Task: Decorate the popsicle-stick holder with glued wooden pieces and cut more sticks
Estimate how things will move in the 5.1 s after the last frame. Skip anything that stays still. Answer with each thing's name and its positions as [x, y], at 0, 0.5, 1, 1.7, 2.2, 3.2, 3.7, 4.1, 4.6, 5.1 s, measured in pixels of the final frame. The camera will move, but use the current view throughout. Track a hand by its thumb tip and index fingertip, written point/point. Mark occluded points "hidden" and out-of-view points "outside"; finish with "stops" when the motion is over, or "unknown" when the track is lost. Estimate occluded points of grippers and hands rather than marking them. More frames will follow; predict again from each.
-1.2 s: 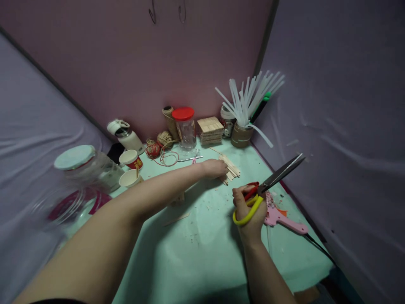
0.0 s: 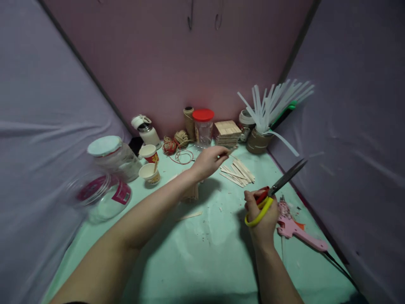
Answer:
scissors with yellow and red handles: [271, 193] [261, 192] [256, 192] [253, 192] [251, 191] [250, 191] [251, 192] [253, 210] [242, 245] [234, 242]
wooden popsicle stick: [230, 156] [137, 164] [135, 162] hidden hidden hidden [145, 167] stops
wooden popsicle stick: hidden hidden hidden hidden hidden [144, 165] [136, 161] [208, 222] [213, 227] [213, 231]
left hand: [224, 156]/[226, 156] [139, 168]/[137, 162] [141, 171]/[136, 160] [153, 167]/[154, 167] [150, 166]/[152, 163] [149, 165]/[150, 163] [130, 159]/[135, 153] [213, 211]/[214, 211] [220, 216]/[218, 215] [220, 219]/[218, 220]
right hand: [246, 189]/[255, 195] [238, 191]/[248, 196] [235, 192]/[244, 197] [233, 192]/[242, 198] [231, 193]/[241, 198] [230, 194]/[240, 199] [230, 194]/[240, 198] [236, 214]/[242, 219] [229, 261]/[242, 258] [223, 260]/[237, 254]

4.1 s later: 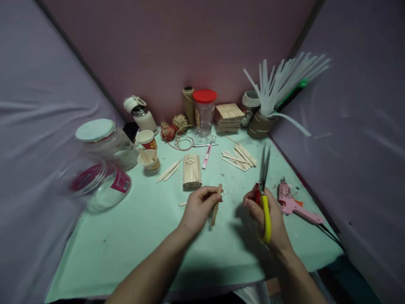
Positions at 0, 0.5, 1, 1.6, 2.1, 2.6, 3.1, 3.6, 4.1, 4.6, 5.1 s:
scissors with yellow and red handles: [262, 191] [248, 224] [240, 222] [239, 222] [238, 222] [238, 222] [237, 223] [236, 219] [236, 221] [237, 222] [240, 218]
wooden popsicle stick: [216, 205] [220, 209] [220, 213] [222, 216] [222, 216] [221, 217] stops
left hand: [221, 194]/[221, 194] [228, 198]/[224, 198] [228, 202]/[224, 202] [229, 203]/[225, 202] [228, 202]/[223, 203] [229, 202]/[223, 205] [229, 203]/[224, 206] [229, 205]/[223, 207] [230, 206]/[224, 206] [230, 207]/[225, 207] [228, 204]/[223, 204]
right hand: [245, 196]/[250, 200] [236, 239]/[249, 235] [230, 238]/[243, 232] [229, 237]/[242, 232] [230, 240]/[242, 234] [232, 229]/[243, 236] [231, 231]/[241, 240] [229, 228]/[239, 238] [228, 230]/[239, 239] [229, 229]/[239, 240] [231, 221]/[243, 236]

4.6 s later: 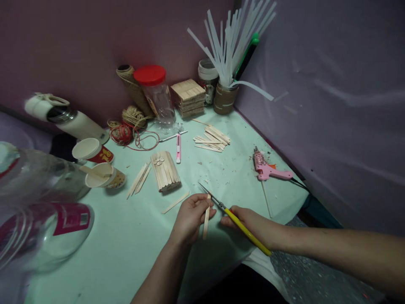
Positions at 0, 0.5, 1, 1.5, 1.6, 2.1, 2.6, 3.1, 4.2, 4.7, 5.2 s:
scissors with yellow and red handles: [225, 209] [226, 205] [240, 194] [242, 189] [240, 188] [233, 187] [227, 187] [224, 204] [223, 206] stops
wooden popsicle stick: [206, 217] [207, 215] [208, 202] [207, 199] [206, 199] [216, 218] [211, 220] [203, 208] [204, 211] [204, 213] [206, 215]
left hand: [215, 198]/[210, 199] [212, 196]/[207, 197] [200, 191]/[197, 193] [197, 191]/[193, 193] [197, 192]/[193, 194] [214, 203]/[216, 205] [221, 210]/[220, 209] [207, 195]/[202, 193] [209, 197]/[204, 196] [211, 198]/[206, 197] [213, 198]/[207, 197]
right hand: [219, 220]/[231, 225] [219, 212]/[234, 220] [225, 213]/[233, 215] [225, 204]/[236, 202] [223, 205]/[235, 201] [236, 212]/[237, 203] [224, 212]/[233, 202] [217, 227]/[229, 213] [218, 232]/[228, 214] [219, 221]/[230, 218] [218, 221]/[231, 219]

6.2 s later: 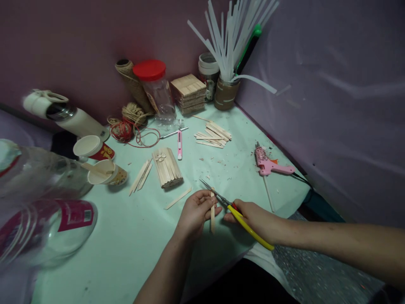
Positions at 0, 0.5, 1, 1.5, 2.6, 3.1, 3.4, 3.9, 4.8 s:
scissors with yellow and red handles: [228, 204] [229, 200] [250, 127] [252, 122] [249, 125] [242, 129] [238, 131] [234, 133] [227, 137]
wooden popsicle stick: [213, 213] [212, 211] [212, 166] [212, 137] [207, 180] [181, 195] [167, 204] [160, 213] [160, 213]
wooden popsicle stick: hidden hidden hidden hidden hidden hidden hidden [97, 183] [75, 180]
right hand: [222, 216]/[236, 219] [224, 208]/[236, 214] [232, 132]/[239, 136] [236, 127]/[241, 132] [233, 130]/[238, 134] [225, 136]/[232, 139] [221, 139]/[228, 143] unknown

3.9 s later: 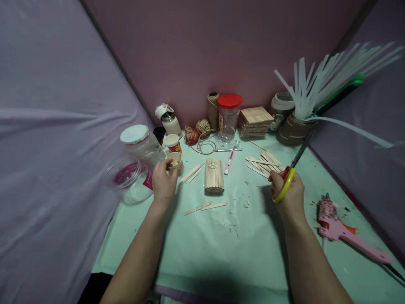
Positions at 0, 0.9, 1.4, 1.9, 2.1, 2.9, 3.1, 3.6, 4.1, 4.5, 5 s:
scissors with yellow and red handles: [296, 169] [286, 169] [285, 191] [283, 196] [278, 203] [275, 244] [275, 243] [272, 240] [272, 242] stops
wooden popsicle stick: [172, 163] [169, 156] [237, 196] [245, 222] [245, 237] [249, 228] [249, 227] [250, 229] [250, 231] [248, 232] [248, 236]
left hand: [177, 167]/[174, 161] [163, 159]/[161, 160] [223, 197]/[219, 199] [241, 220]/[240, 222] [258, 229]/[257, 232] [257, 210]/[251, 217] [257, 212]/[251, 217] [257, 214]/[253, 220] [258, 215]/[253, 222] stops

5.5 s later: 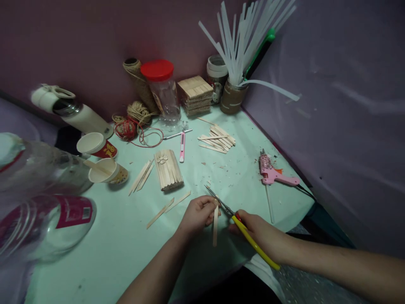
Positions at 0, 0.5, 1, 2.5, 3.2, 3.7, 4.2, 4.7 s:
scissors with yellow and red handles: [232, 215] [236, 209] [255, 191] [230, 208] [231, 210] [233, 215] stops
wooden popsicle stick: [215, 225] [218, 220] [217, 201] [211, 213] [212, 214] [213, 219] [217, 223] [214, 220]
left hand: [221, 201]/[219, 207] [218, 198]/[216, 203] [209, 192]/[204, 193] [214, 196]/[212, 196] [217, 197]/[215, 199] [220, 200]/[218, 202] [222, 204]/[220, 207] [220, 202]/[219, 203]
right hand: [227, 227]/[238, 230] [230, 218]/[241, 224] [235, 205]/[242, 205] [226, 239]/[235, 218] [227, 241]/[234, 219] [226, 230]/[239, 227] [227, 232]/[239, 229] [227, 224]/[239, 227]

